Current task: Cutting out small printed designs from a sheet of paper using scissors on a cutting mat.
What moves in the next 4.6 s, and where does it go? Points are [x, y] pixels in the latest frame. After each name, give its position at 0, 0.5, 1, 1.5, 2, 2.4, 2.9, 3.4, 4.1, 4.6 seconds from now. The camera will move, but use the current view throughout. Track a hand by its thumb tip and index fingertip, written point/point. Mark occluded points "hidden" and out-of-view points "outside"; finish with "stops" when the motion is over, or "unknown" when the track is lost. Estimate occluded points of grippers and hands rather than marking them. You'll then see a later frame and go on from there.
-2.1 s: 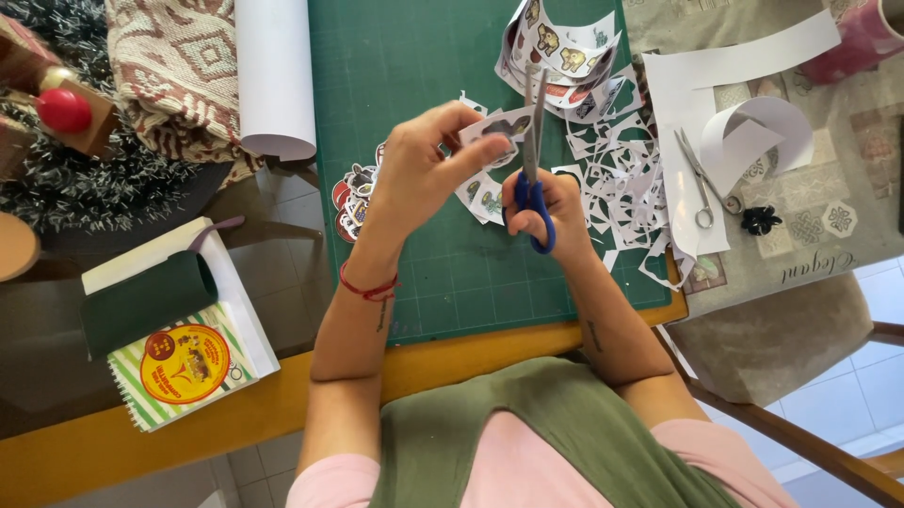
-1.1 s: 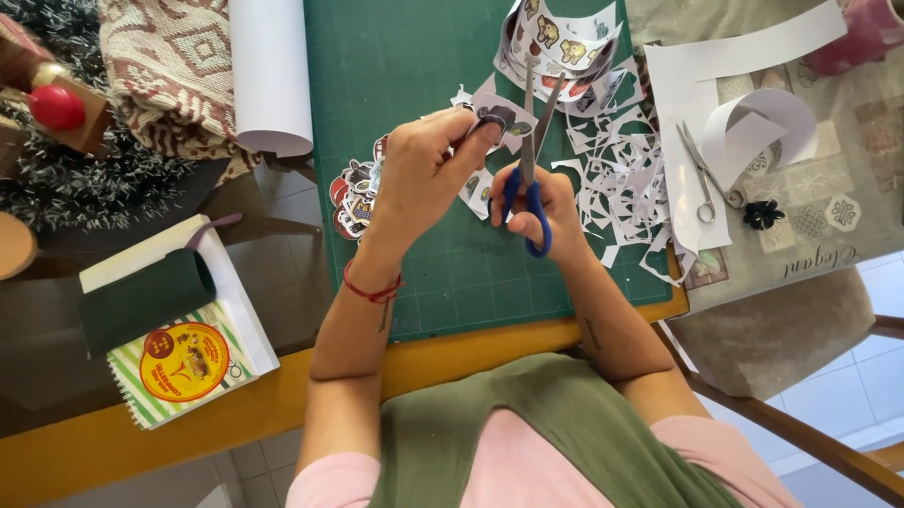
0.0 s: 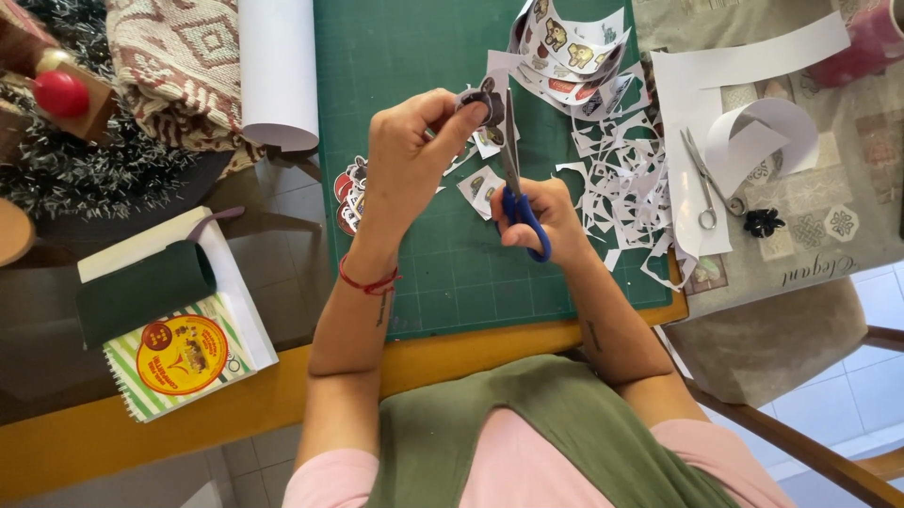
blue-handled scissors: [511, 176] [504, 179] [506, 180] [519, 177] [539, 171] [541, 171] [542, 170] [533, 173] [530, 171] [524, 171]
small gray printed paper design: [486, 109] [484, 114] [489, 122] [507, 129] [529, 137] [529, 137] [529, 136] [517, 131] [512, 128] [500, 125]
left hand: [478, 106]/[452, 148] [481, 114]/[463, 141] [489, 118]/[464, 145] [500, 129]/[478, 153] [522, 145]/[502, 169] [522, 144]/[502, 171] [520, 145]/[500, 173] [507, 129]/[495, 156] [505, 121]/[492, 155] [494, 116]/[486, 148]
right hand: [506, 239]/[497, 219] [500, 245]/[491, 223] [502, 245]/[492, 223] [511, 247]/[484, 210] [536, 241]/[495, 200] [541, 238]/[500, 201] [536, 236]/[502, 200] [521, 241]/[498, 207] [513, 238]/[499, 210] [505, 240]/[501, 216]

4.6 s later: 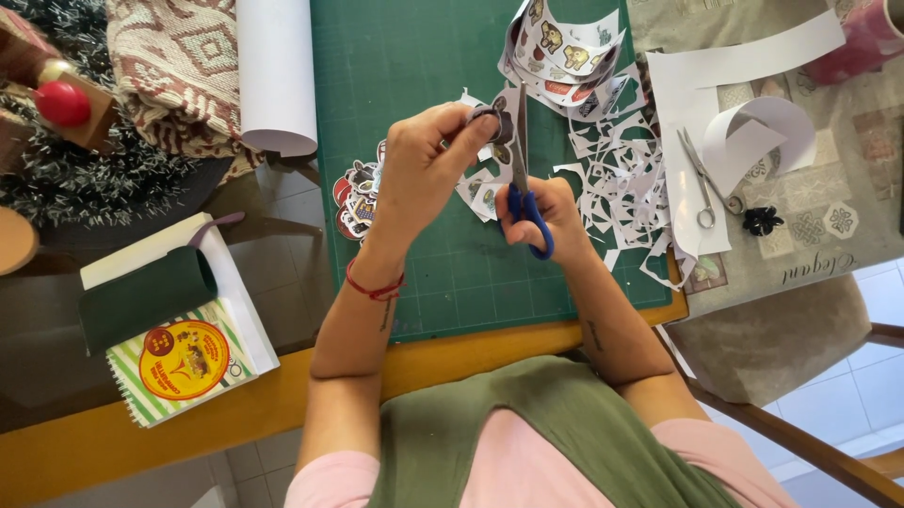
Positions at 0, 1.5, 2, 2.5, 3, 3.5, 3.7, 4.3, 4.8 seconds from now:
small gray printed paper design: [494, 128] [504, 138] [492, 136] [500, 152] [496, 150] [521, 156] [532, 157] [536, 156] [519, 151]
left hand: [488, 119]/[481, 151] [502, 131]/[482, 161] [488, 121]/[486, 144] [498, 133]/[496, 154] [500, 134]/[487, 153] [515, 145]/[505, 171] [525, 147]/[517, 182] [531, 146]/[519, 187] [513, 140]/[504, 166]
right hand: [502, 242]/[497, 218] [512, 242]/[494, 209] [497, 245]/[491, 217] [508, 252]/[485, 211] [507, 254]/[483, 215] [528, 241]/[494, 212] [535, 240]/[497, 207] [531, 238]/[502, 200] [517, 239]/[501, 208]

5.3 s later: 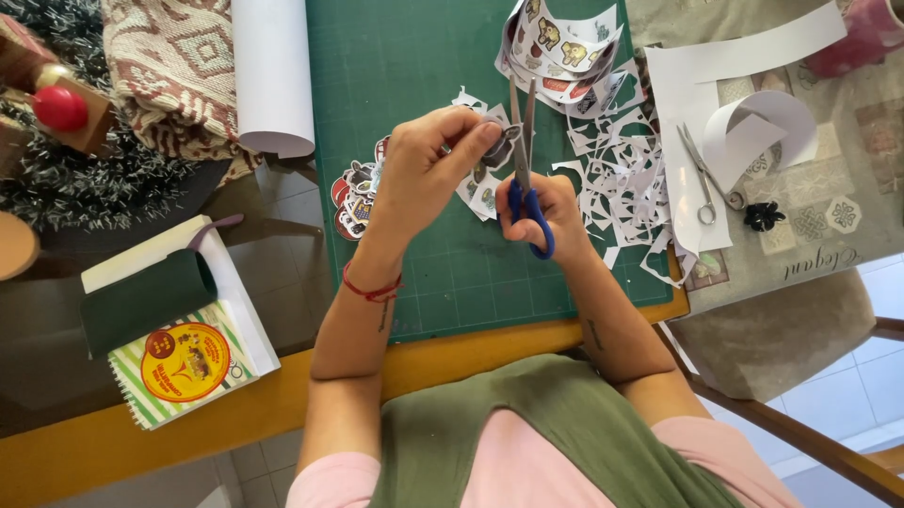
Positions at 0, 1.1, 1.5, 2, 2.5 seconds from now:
small gray printed paper design: [496, 143] [482, 151] [477, 151] [476, 153] [449, 152]
left hand: [494, 126]/[489, 149] [487, 132]/[474, 152] [485, 133]/[473, 150] [485, 135]/[473, 151] [454, 133]/[446, 144]

